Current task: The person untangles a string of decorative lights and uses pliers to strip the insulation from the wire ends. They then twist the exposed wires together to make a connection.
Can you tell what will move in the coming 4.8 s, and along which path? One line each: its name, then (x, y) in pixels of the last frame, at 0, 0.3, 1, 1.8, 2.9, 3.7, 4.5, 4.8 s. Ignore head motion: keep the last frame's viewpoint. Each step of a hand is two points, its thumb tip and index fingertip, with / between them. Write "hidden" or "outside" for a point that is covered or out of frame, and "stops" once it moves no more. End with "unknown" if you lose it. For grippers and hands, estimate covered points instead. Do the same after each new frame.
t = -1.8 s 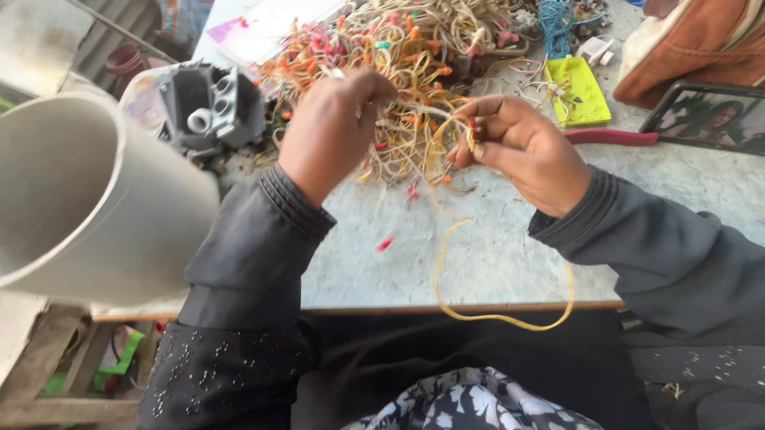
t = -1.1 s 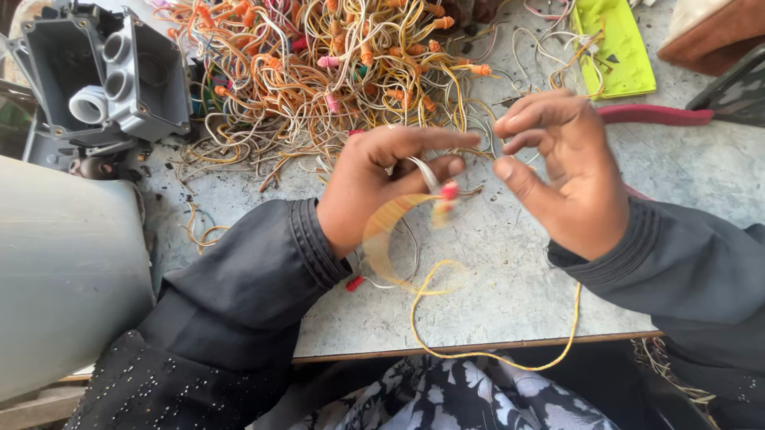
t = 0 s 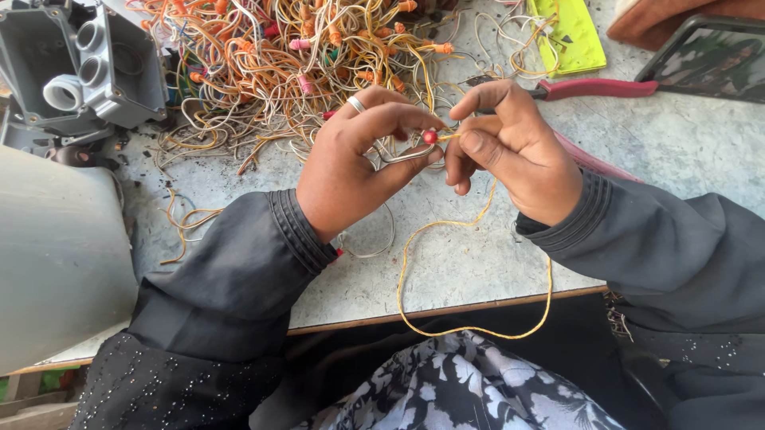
long yellow wire: (412, 317) (401, 319) (426, 324) (534, 306) stops
white wire with red lights: (388, 197) (395, 202) (375, 196) (349, 179) (408, 166) (425, 171) (406, 197) (407, 156)
left hand: (429, 164)/(432, 123) (437, 160)/(440, 123) (360, 124)/(388, 106) (312, 82)/(336, 50) (437, 148)/(447, 127) (451, 173)/(449, 117) (436, 151)/(441, 141) (346, 69)/(362, 69)
right hand: (470, 137)/(460, 116) (458, 149)/(446, 136) (533, 218)/(511, 230) (474, 139)/(472, 127) (449, 155)/(432, 136) (460, 161)/(471, 147) (439, 170)/(450, 169) (442, 184)/(425, 160)

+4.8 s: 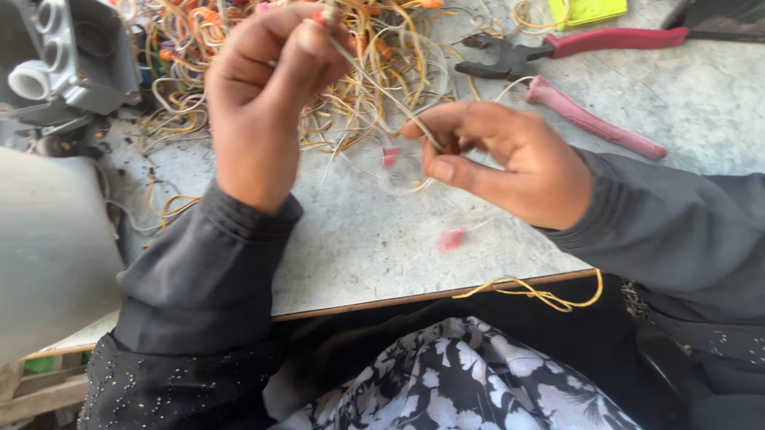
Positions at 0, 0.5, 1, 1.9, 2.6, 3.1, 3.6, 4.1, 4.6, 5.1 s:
long yellow wire: (552, 296) (552, 296) (552, 296) (552, 296) (552, 296) (583, 235) (553, 271) (504, 236) (326, 274) (361, 248)
white wire with red lights: (400, 137) (357, 108) (403, 124) (344, 98) (293, 136) stops
left hand: (318, 47)/(338, 44) (63, 27)/(116, 52) (408, 139)/(406, 87) (255, 67)/(247, 39) (242, 29)/outside (296, 72)/(289, 8) (430, 141)/(384, 31) (430, 219)/(438, 156) (116, 295)/(171, 216) (273, 310)/(207, 183)
right hand: (440, 166)/(420, 141) (462, 117)/(452, 98) (448, 119)/(442, 98) (457, 80)/(453, 57) (451, 97)/(464, 92) outside/(527, 14) (523, 30)/(502, 47) (466, 200)/(457, 193) (540, 279)/(509, 278) (584, 186)/(556, 173)

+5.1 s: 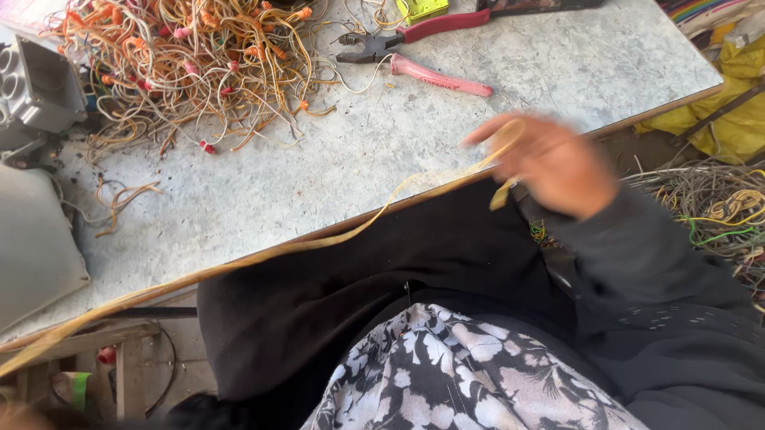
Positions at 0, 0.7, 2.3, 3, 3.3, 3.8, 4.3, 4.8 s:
pliers with red and pink handles: (404, 50) (404, 50) (404, 50) outside outside outside (345, 8) (366, 28)
long yellow wire: (299, 247) (366, 254) hidden hidden hidden hidden hidden hidden
orange light on yellow wire: (302, 105) (302, 105) (302, 105) outside outside outside outside outside
left hand: (202, 310)/(118, 198) (317, 238)/(338, 248) unknown
right hand: (498, 160)/(472, 152) (446, 281)/(418, 240) (418, 58)/(419, 42) outside outside outside (363, 30)/(349, 52) (382, 84)/(363, 70)

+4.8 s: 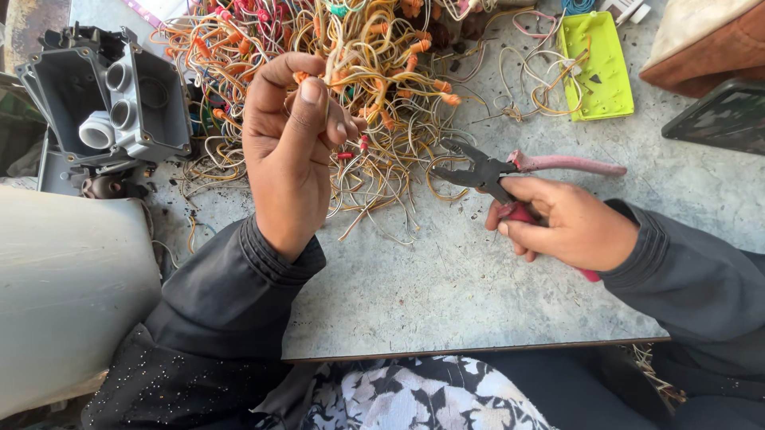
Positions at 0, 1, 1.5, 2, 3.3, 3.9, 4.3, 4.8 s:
pliers with red and pink handles: (516, 186) (481, 223) (487, 211) (513, 126) (540, 122) (504, 167) (459, 207) (445, 222)
orange light on yellow wire: (302, 79) (436, 193) (433, 188) (429, 183) (457, 215) (413, 150) (378, 113) (366, 111)
left hand: (309, 88)/(317, 75) (446, 218)/(472, 158) (453, 210)/(464, 169) (466, 201)/(466, 173) (489, 236)/(495, 192) (422, 157)/(422, 116) (371, 125)/(366, 101) (364, 130)/(351, 98)
right hand: (507, 232)/(485, 198) (519, 269)/(501, 211) (522, 243)/(558, 195) (557, 175)/(546, 136) (477, 223)/(510, 125) (528, 241)/(481, 161) (533, 275)/(441, 220) (526, 286)/(435, 215)

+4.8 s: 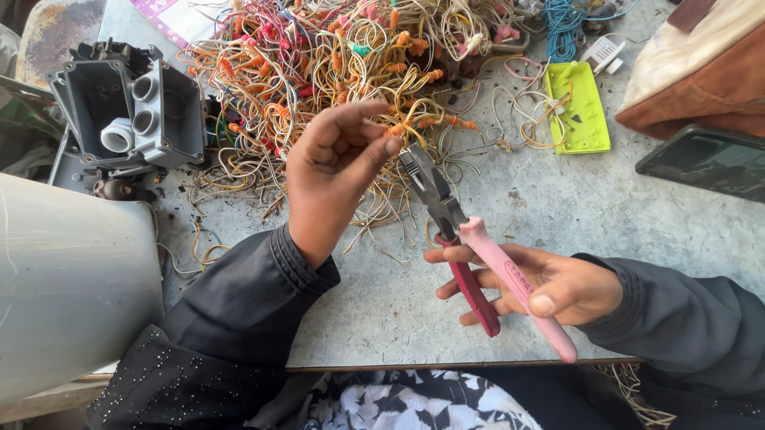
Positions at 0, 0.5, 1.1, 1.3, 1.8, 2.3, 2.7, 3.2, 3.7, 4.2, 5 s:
pliers with red and pink handles: (466, 239) (473, 222) (467, 226) (464, 229) (471, 223) (474, 216) (479, 219) (478, 230) (476, 223) (472, 237) (485, 236)
orange light on yellow wire: (397, 129) (426, 155) (406, 138) (398, 136) (421, 171) (424, 174) (429, 174) (432, 187) (442, 173) (441, 187) (442, 191)
left hand: (394, 146)/(386, 116) (417, 171)/(417, 154) (398, 156)/(395, 146) (393, 152)/(389, 142) (417, 181)/(418, 168) (417, 185)/(418, 168) (419, 190)/(420, 174) (423, 196)/(423, 176) (432, 187)/(434, 169) (432, 195)/(438, 183) (429, 200)/(432, 191)
right hand: (545, 305)/(451, 233) (541, 287)/(454, 226) (533, 295)/(450, 235) (532, 296)/(452, 236) (532, 286)/(459, 226) (536, 272)/(474, 241) (550, 275)/(467, 218) (534, 293)/(470, 225) (510, 287)/(465, 227) (482, 296)/(450, 254) (478, 277)/(458, 253)

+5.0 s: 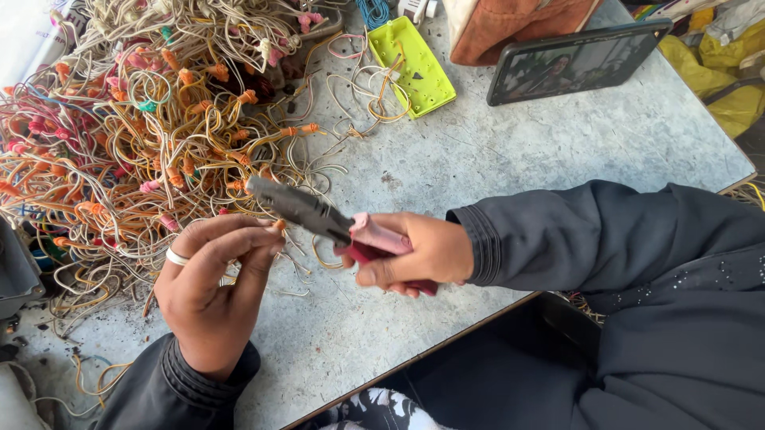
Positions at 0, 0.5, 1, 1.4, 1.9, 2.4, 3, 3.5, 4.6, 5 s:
pliers with red and pink handles: (356, 236) (355, 195) (354, 209) (354, 217) (354, 256) (347, 235) (340, 224) (340, 226) (340, 228) (333, 231)
white wire with red lights: (187, 321) (187, 321) (187, 321) (187, 321) (203, 252) (238, 208) (251, 192) (241, 196) (236, 201) (238, 211)
orange light on yellow wire: (279, 226) (225, 245) hidden hidden hidden hidden hidden hidden hidden hidden
left hand: (273, 240)/(264, 233) (223, 266)/(223, 258) outside/(8, 429) (204, 333)/(163, 329) (214, 269)/(198, 250) (272, 232)/(252, 213) (284, 223)/(268, 208) (273, 222)/(256, 205) (265, 231)/(251, 214) (265, 240)/(246, 227)
right hand: (362, 281)/(345, 262) (362, 220)/(337, 218) (362, 233)/(334, 226) (365, 239)/(335, 232) (374, 275)/(334, 258) (369, 272)/(331, 233) (362, 273)/(324, 197) (357, 282)/(321, 211) (347, 270)/(311, 240) (353, 279)/(304, 208)

